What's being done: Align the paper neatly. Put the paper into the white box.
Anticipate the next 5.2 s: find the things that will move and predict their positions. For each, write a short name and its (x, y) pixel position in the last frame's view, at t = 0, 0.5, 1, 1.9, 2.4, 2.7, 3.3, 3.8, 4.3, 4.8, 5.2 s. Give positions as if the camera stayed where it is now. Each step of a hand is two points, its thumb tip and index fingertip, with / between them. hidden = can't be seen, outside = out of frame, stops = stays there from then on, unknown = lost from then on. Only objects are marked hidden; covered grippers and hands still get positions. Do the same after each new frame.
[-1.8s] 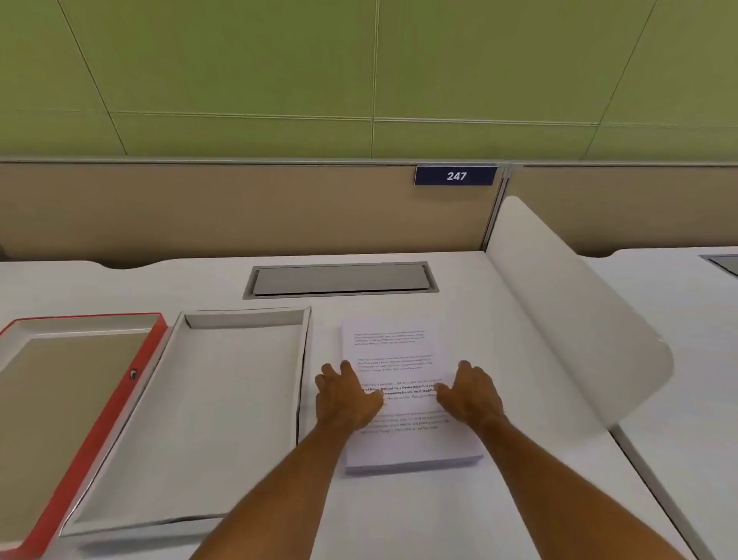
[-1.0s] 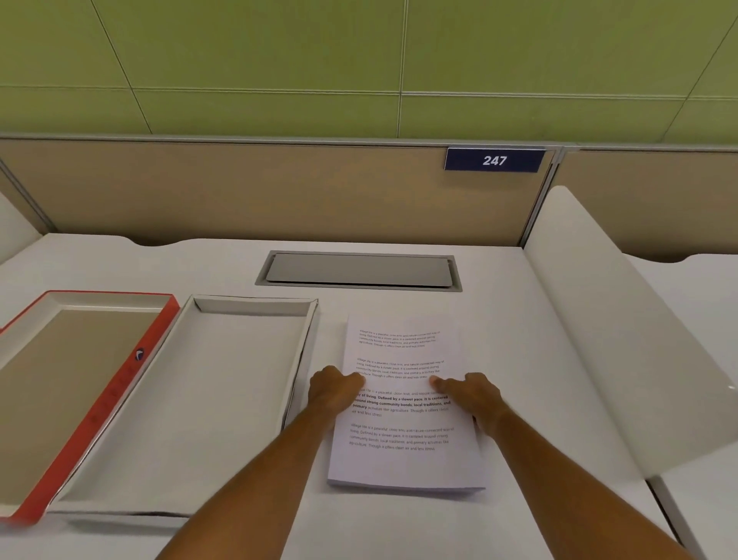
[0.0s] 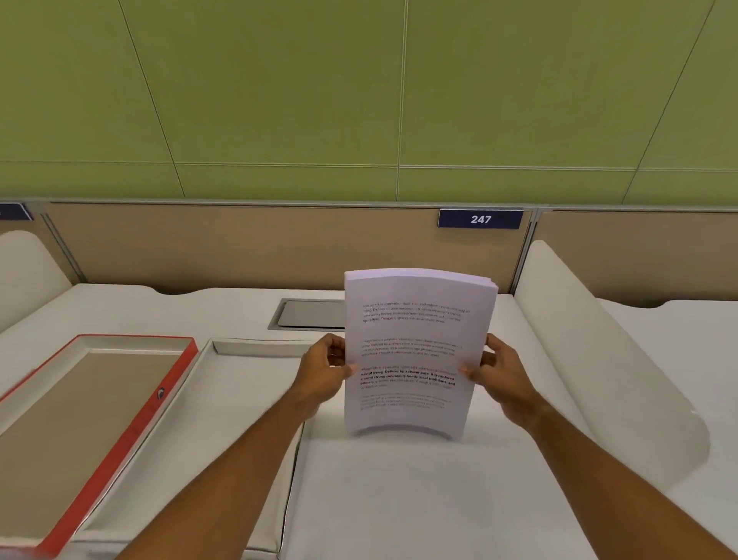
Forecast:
stack of printed white paper: (413, 356) (411, 365) (411, 364) (412, 367) (412, 369) (396, 353) (268, 395) (242, 425) (240, 428) (234, 429) (230, 429)
left hand: (355, 365)/(349, 353) (367, 345)/(357, 327) (355, 278)/(358, 303) (354, 358)/(349, 348) (354, 368)/(346, 362) (325, 344)/(322, 336) (203, 379)/(198, 380) (195, 400)/(177, 397) (194, 398)/(196, 397) (191, 372)/(195, 393) (169, 521)/(174, 421)
right hand: (459, 370)/(460, 344) (458, 352)/(452, 324) (467, 289)/(462, 303) (464, 367)/(466, 358) (465, 373)/(467, 368) (452, 344)/(448, 342) (309, 373)/(311, 384) (278, 399)/(286, 402) (266, 414)/(270, 415) (261, 401)/(268, 412) (221, 525)/(265, 431)

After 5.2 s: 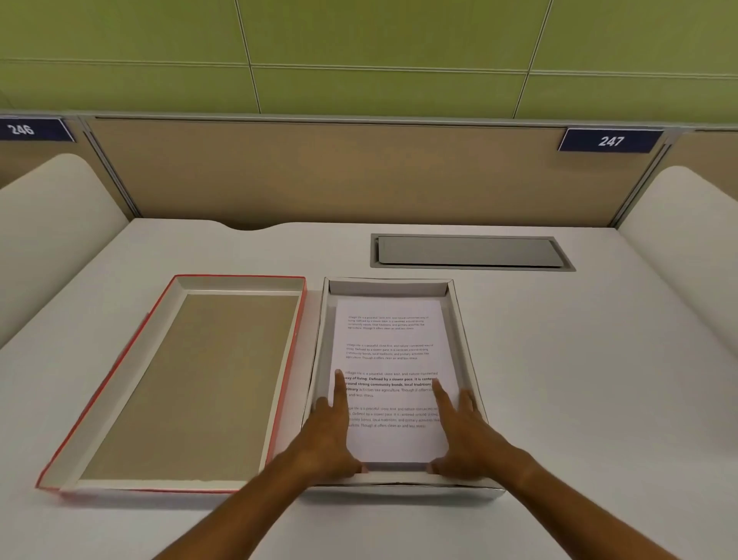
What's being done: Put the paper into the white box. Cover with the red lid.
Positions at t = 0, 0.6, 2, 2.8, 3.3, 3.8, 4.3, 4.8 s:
red box lid: (205, 374) (205, 374) (205, 374) (205, 374) (211, 376) (192, 342) (206, 333) (237, 313)
left hand: (374, 466)/(341, 370) (378, 459)/(344, 375) (366, 377)/(332, 360) (292, 414)/(250, 352) (274, 416)/(269, 414) (170, 299)/(161, 306) (60, 269)/(86, 269) (55, 295)/(79, 288)
right hand: (422, 467)/(435, 377) (424, 464)/(437, 376) (435, 363)/(450, 347) (285, 415)/(336, 337) (256, 413)/(319, 345) (271, 363)/(298, 329) (277, 371)/(266, 385) (303, 347)/(288, 353)

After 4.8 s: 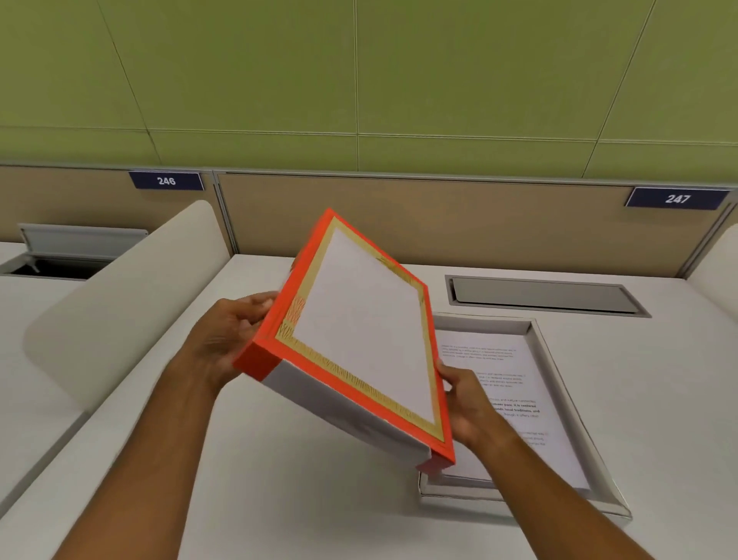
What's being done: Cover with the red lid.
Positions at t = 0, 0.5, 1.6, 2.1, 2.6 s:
red box lid: (357, 335) (441, 359) (497, 404) (493, 404) (490, 405)
left hand: (270, 303)/(289, 299) (369, 355)/(365, 367) (431, 409)/(420, 416) (423, 381)/(415, 385) (424, 386)/(417, 387)
right hand: (430, 365)/(413, 371) (532, 368)/(527, 378) (579, 412)/(580, 419) (579, 394)/(577, 398) (576, 396)/(576, 398)

